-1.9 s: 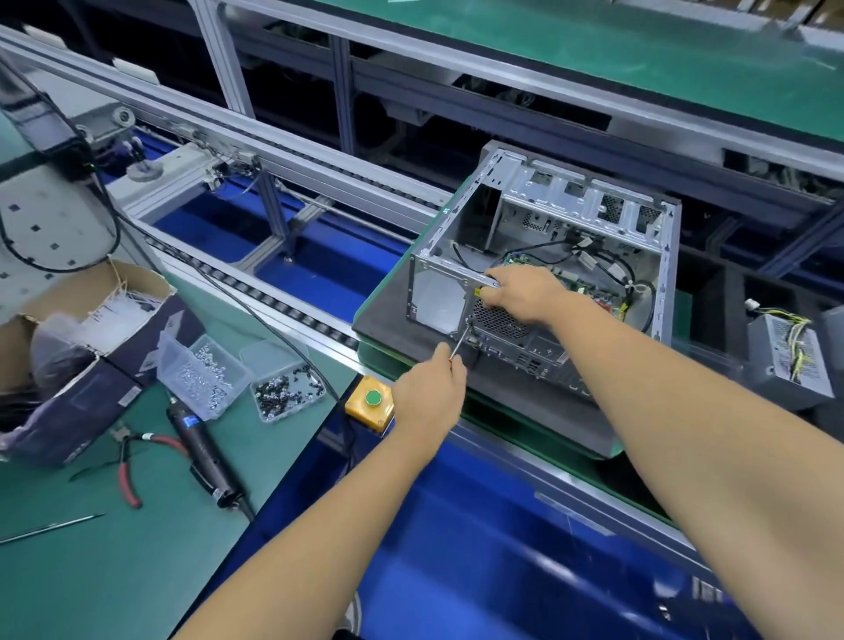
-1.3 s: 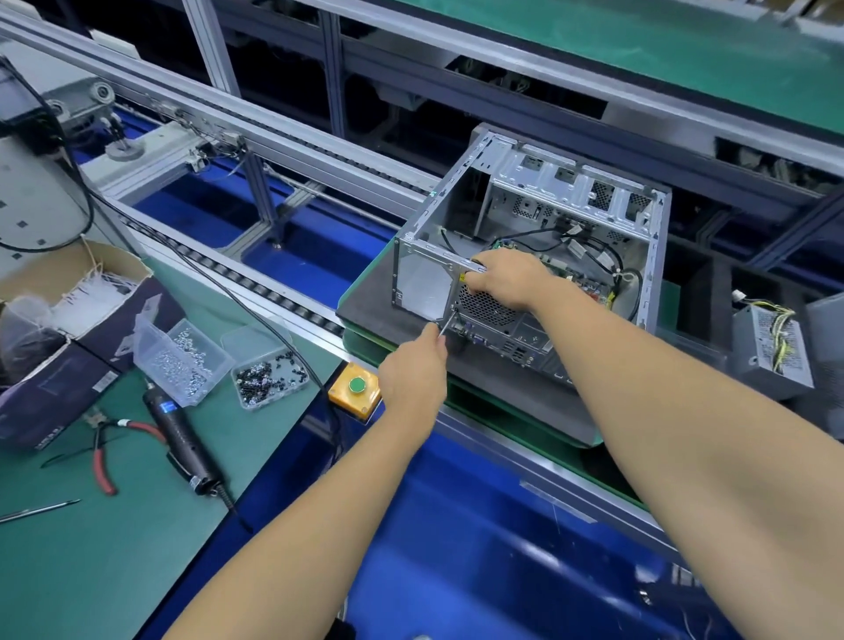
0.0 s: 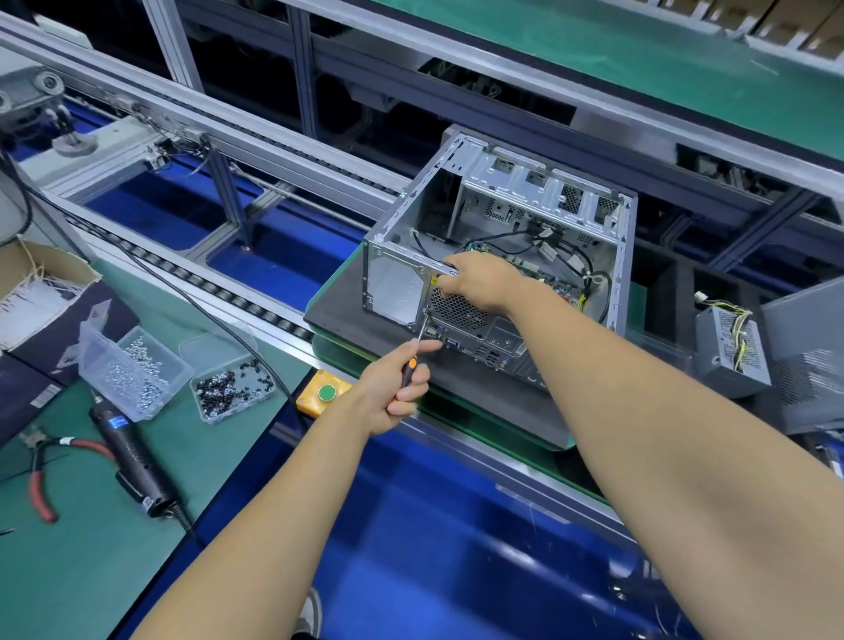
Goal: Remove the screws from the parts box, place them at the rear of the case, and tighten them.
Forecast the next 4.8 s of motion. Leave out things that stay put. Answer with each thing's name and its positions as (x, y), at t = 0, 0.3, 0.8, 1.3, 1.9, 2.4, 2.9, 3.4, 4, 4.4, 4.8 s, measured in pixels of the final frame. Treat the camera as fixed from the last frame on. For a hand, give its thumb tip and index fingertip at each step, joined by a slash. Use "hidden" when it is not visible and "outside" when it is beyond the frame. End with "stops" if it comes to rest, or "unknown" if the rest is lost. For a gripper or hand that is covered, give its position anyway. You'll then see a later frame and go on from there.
orange and black screwdriver: (411, 363) (408, 346) (412, 351) (404, 368) (405, 352) (404, 350) (411, 346) (411, 335) (406, 371) (393, 360) (408, 360)
left hand: (417, 343)/(435, 347) (407, 346)/(399, 355) (411, 340)/(430, 348) (414, 350)/(430, 346) (401, 354)/(397, 361) (395, 340)/(416, 354) (416, 338)/(410, 353) (398, 352)/(400, 347) (413, 339)/(430, 343) (407, 340)/(420, 348) (418, 339)/(430, 344)
right hand: (440, 281)/(450, 288) (438, 282)/(449, 289) (439, 282)/(452, 289) (438, 285)/(450, 292) (440, 284)/(450, 292) (440, 284)/(449, 290) (440, 283)/(452, 289) (440, 284)/(451, 290) (440, 269)/(448, 251) (398, 369)/(431, 377) (382, 389)/(376, 393)

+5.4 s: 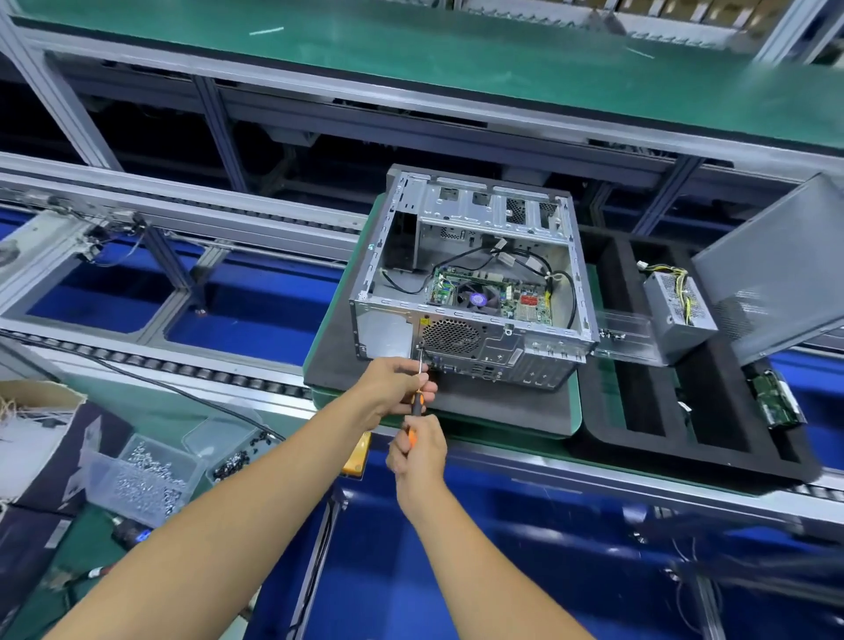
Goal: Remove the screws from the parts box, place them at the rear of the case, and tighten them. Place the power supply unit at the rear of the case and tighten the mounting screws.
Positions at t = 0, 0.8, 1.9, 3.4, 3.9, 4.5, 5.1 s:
orange and black screwdriver: (417, 402) (411, 400) (588, 223) (551, 163) (420, 170) (373, 151) hidden
gray power supply unit: (678, 314) (678, 314) (692, 279) (676, 164) (503, 174) (432, 201) (432, 208)
left hand: (423, 380)/(424, 373) (424, 381)/(417, 373) (605, 204)/(608, 205) (601, 180)/(557, 186) (456, 137)/(430, 160) (432, 193)/(380, 173) (457, 242)/(404, 208)
right hand: (403, 426)/(408, 434) (399, 416)/(400, 419) (672, 282)/(701, 279) (693, 131)/(687, 138) (524, 144)/(518, 170) (485, 194)/(484, 180) (421, 173)/(424, 200)

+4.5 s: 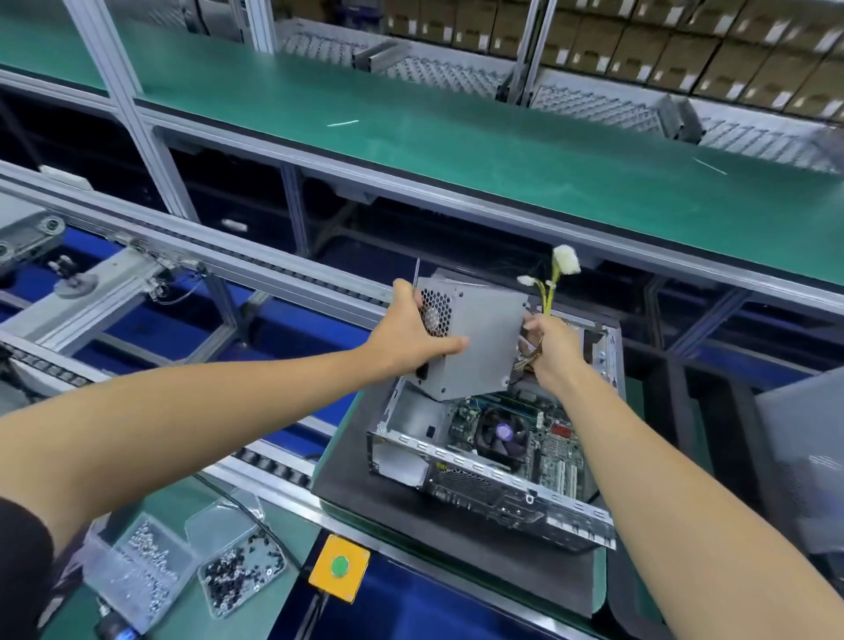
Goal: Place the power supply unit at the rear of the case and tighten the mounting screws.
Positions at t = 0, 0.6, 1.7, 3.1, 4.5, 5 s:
orange and black screwdriver: (414, 290) hidden hidden (433, 335) (376, 404) (383, 371)
gray power supply unit: (468, 338) (467, 347) (464, 390) (433, 397) stops
left hand: (467, 341)/(418, 309) (487, 391)/(437, 350) (442, 420)/(422, 371) (439, 399)/(420, 351) (431, 364)/(392, 362) (413, 374)/(395, 373)
right hand: (526, 333)/(526, 317) (460, 311)/(461, 332) (465, 372)/(478, 379) (467, 357)/(456, 363) (443, 326)/(436, 327) (427, 330)/(425, 313)

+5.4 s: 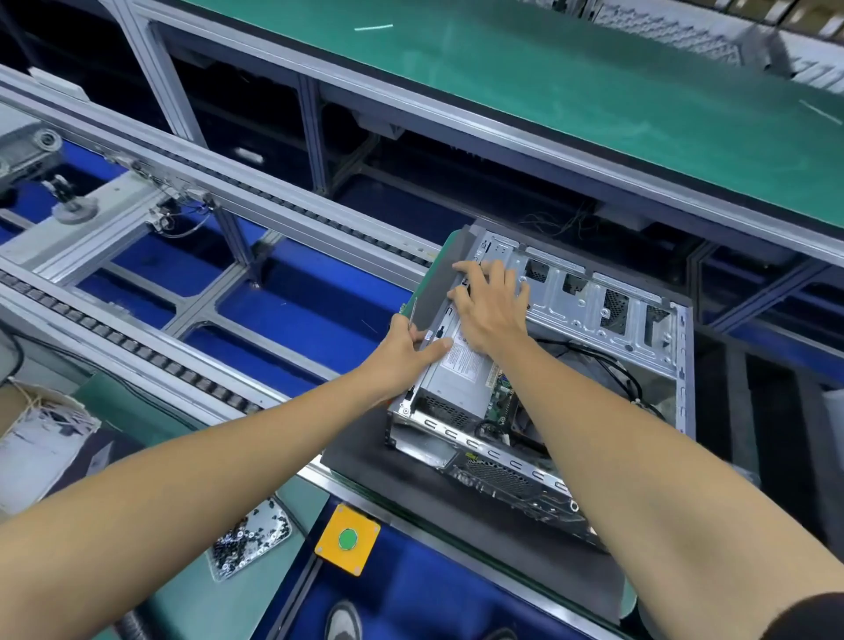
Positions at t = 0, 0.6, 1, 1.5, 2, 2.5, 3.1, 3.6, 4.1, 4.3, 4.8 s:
orange and black screwdriver: (409, 327) (404, 331) (401, 333) (415, 330) (409, 334) (414, 331) (421, 328) (428, 322) (715, 323) (785, 379) (747, 464)
gray power supply unit: (462, 376) (468, 372) (456, 374) (458, 365) (456, 372) (452, 379) (453, 393) (455, 388) (462, 386) stops
left hand: (450, 338)/(418, 339) (460, 351)/(416, 338) (453, 351)/(415, 337) (456, 330)/(418, 346) (434, 320)/(415, 345) (443, 330)/(419, 344) (486, 353)/(458, 347) (487, 332)/(469, 338) (758, 293)/(772, 312) (810, 349)/(806, 356) (693, 473)/(694, 471)
right hand: (461, 287)/(460, 269) (476, 276)/(468, 261) (457, 277)/(456, 264) (504, 295)/(499, 298) (482, 333)/(473, 353) (470, 344)/(457, 364) (475, 340)/(474, 353) (484, 336)/(464, 349) (693, 343)/(678, 330) (764, 395)/(759, 392) (740, 476)/(752, 485)

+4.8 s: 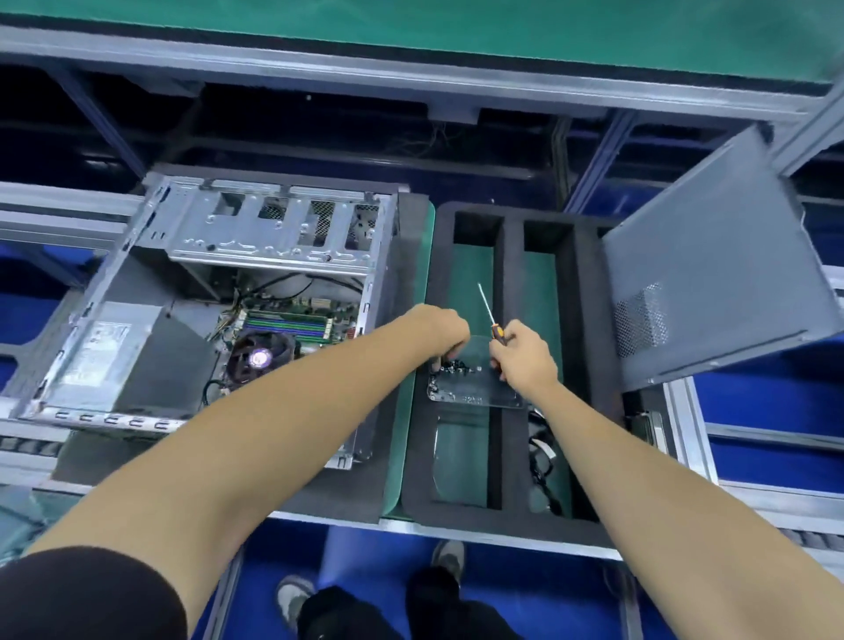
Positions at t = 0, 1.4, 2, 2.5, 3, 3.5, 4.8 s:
left hand: (437, 360)/(448, 357) (455, 357)/(455, 354) (436, 401)/(435, 382) (455, 356)/(450, 352) (460, 331)/(452, 341) (475, 354)/(470, 352) (438, 376)/(433, 373)
right hand: (494, 346)/(505, 350) (500, 338)/(507, 343) (500, 338)/(507, 344) (502, 339)/(510, 344) (505, 330)/(509, 343) (495, 334)/(501, 341) (497, 335)/(505, 347)

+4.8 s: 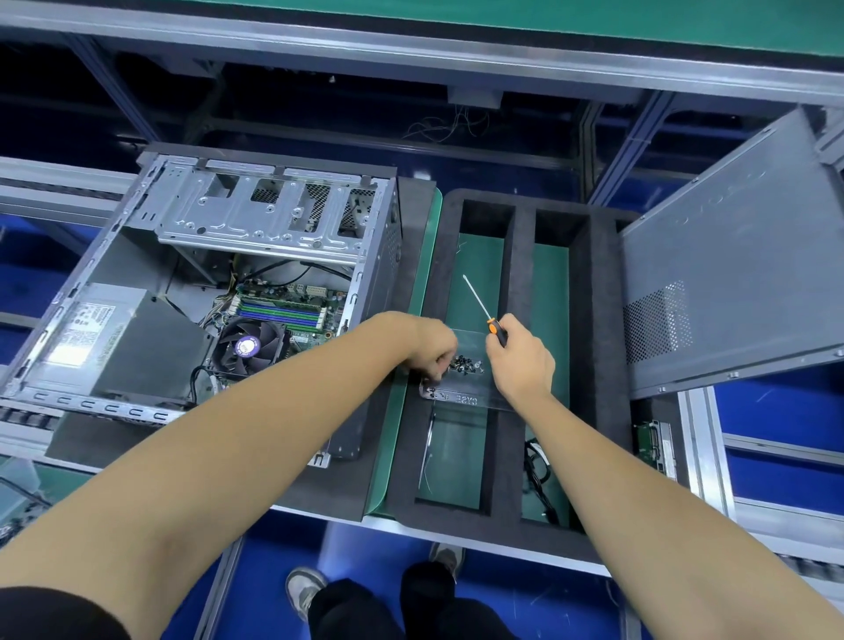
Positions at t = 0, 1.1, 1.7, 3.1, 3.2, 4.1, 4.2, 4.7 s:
left hand: (432, 373)/(427, 369) (427, 392)/(427, 385) (442, 371)/(437, 379) (438, 396)/(442, 386) (437, 398)/(438, 389) (436, 381)/(439, 377) (433, 389)/(438, 382) (425, 378)/(435, 384)

